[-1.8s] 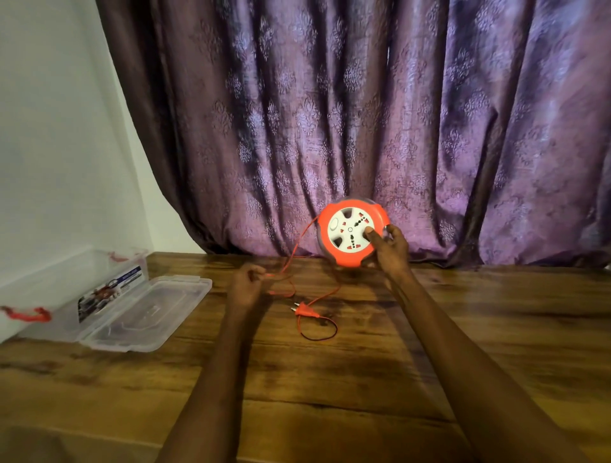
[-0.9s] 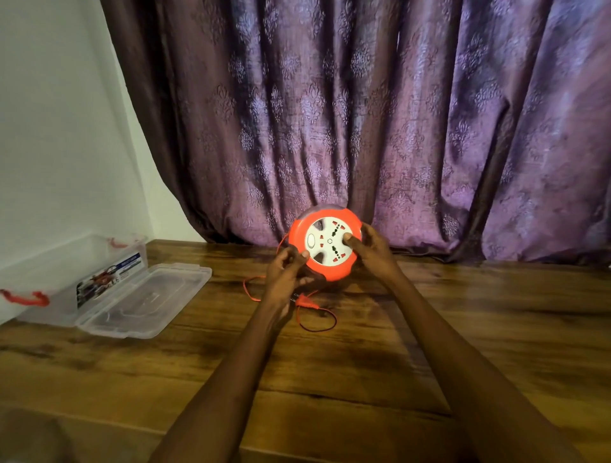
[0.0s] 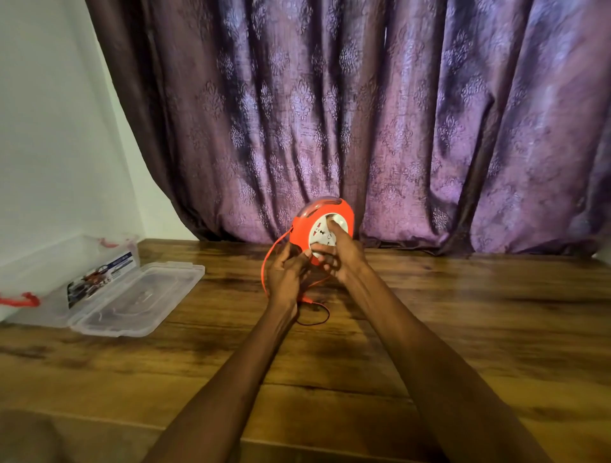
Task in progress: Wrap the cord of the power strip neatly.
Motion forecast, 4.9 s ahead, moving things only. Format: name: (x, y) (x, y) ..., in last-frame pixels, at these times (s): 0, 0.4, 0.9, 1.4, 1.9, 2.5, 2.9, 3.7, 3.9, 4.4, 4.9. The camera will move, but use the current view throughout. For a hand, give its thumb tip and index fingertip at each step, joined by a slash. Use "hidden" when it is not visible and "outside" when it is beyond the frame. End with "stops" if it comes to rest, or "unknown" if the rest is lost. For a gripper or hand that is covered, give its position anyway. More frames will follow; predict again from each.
orange and white round power strip reel: (324, 230) (304, 234) (316, 238) (313, 236) (309, 243) (318, 239) (302, 239) (319, 236) (312, 236) (299, 248) (317, 238)
left hand: (311, 254)/(308, 246) (288, 245)/(287, 242) (303, 250)/(300, 246) (301, 248)/(299, 243) (293, 249)/(293, 244) (303, 251)/(299, 245) (283, 246)/(283, 243) (305, 250)/(301, 245) (297, 249)/(294, 245) (282, 248)/(285, 245) (304, 249)/(301, 244)
right hand: (329, 221)/(319, 242) (324, 247)/(313, 235) (326, 255)/(309, 236) (318, 230)/(315, 247) (325, 253)/(305, 251) (316, 226)/(318, 248) (322, 257)/(304, 249) (314, 221)/(322, 236) (317, 225)/(315, 246) (318, 254)/(293, 251) (308, 232)/(325, 234)

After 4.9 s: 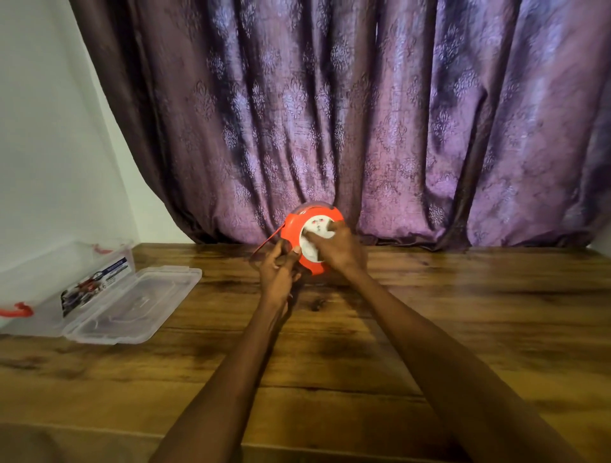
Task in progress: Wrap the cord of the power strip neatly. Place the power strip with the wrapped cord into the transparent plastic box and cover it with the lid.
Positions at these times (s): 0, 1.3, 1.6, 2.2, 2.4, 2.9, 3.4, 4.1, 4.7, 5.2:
orange and white round power strip reel: (314, 238) (314, 237) (306, 238) (312, 243) (312, 244) (325, 271) (238, 250) (156, 278) (228, 212) (344, 189)
transparent plastic box with red handles: (63, 288) (63, 288) (63, 288) (63, 288) (63, 288) (63, 288) (63, 288) (54, 283) (122, 231) (327, 264)
left hand: (301, 249)/(298, 244) (304, 251)/(303, 244) (294, 252)/(294, 244) (297, 252)/(298, 245) (287, 252)/(289, 248) (290, 252)/(297, 254) (152, 249)/(156, 252) (30, 290)/(16, 306) (89, 244)/(91, 252) (275, 250)/(275, 256)
right hand: (304, 231)/(321, 233) (319, 257)/(315, 229) (296, 250)/(316, 226) (310, 246)/(319, 228) (343, 228)/(346, 221) (333, 245)/(338, 267) (263, 250)/(253, 254) (206, 276)/(211, 283) (265, 234)/(260, 235) (363, 200)/(362, 202)

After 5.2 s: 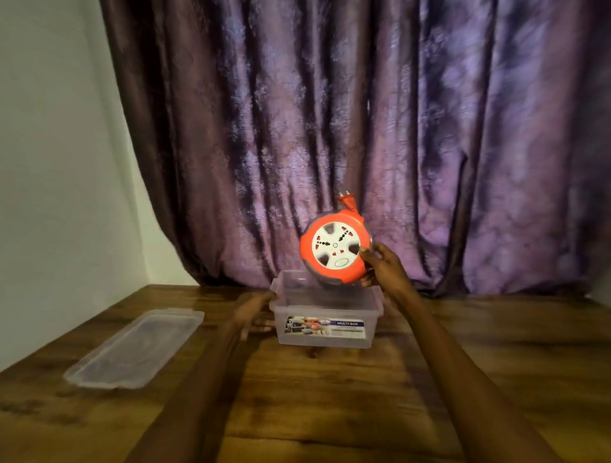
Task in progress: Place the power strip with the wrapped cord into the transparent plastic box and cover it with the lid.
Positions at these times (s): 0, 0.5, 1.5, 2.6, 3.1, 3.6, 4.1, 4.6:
orange and white round power strip reel: (336, 246) (353, 288) (348, 303) (358, 302) stops
transparent plastic box with red handles: (327, 310) (348, 316) stops
transparent plastic lid: (139, 347) (139, 347) (139, 347) (139, 347) (181, 311) (306, 271) (350, 253) (348, 289)
left hand: (277, 296)/(277, 301) (300, 294)/(300, 301) (299, 294)/(298, 307) (201, 336)/(188, 335) (204, 331)/(194, 315) (287, 293)/(277, 277) (294, 265)/(283, 243) (293, 279)/(302, 281)
right hand: (360, 250)/(359, 251) (372, 277)/(370, 275) (354, 296)/(357, 283) (306, 289)/(300, 289) (298, 293)/(291, 278) (360, 287)/(341, 265) (403, 248)/(410, 245) (403, 284)/(399, 297)

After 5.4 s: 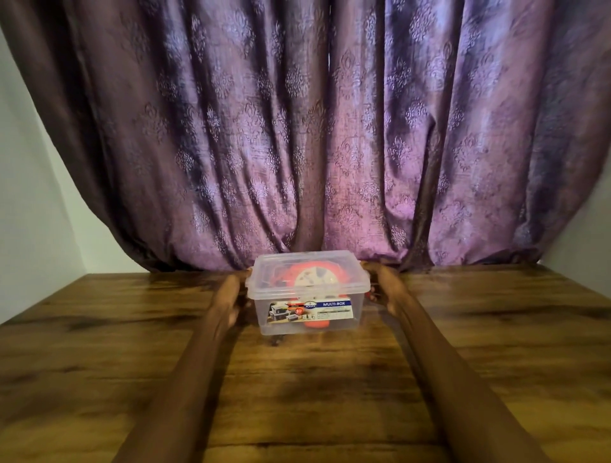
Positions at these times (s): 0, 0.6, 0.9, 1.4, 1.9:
transparent plastic box with red handles: (309, 302) (309, 300) (308, 303) (307, 304) (260, 304)
transparent plastic lid: (308, 272) (307, 272) (307, 272) (307, 272) (258, 273)
left hand: (251, 275)/(259, 279) (257, 272)/(266, 273) (264, 285)/(266, 268) (256, 275)/(255, 259) (250, 303)/(240, 293)
right hand: (362, 268)/(361, 275) (351, 268)/(347, 265) (350, 276)/(346, 264) (355, 264)/(356, 253) (303, 281)/(304, 265)

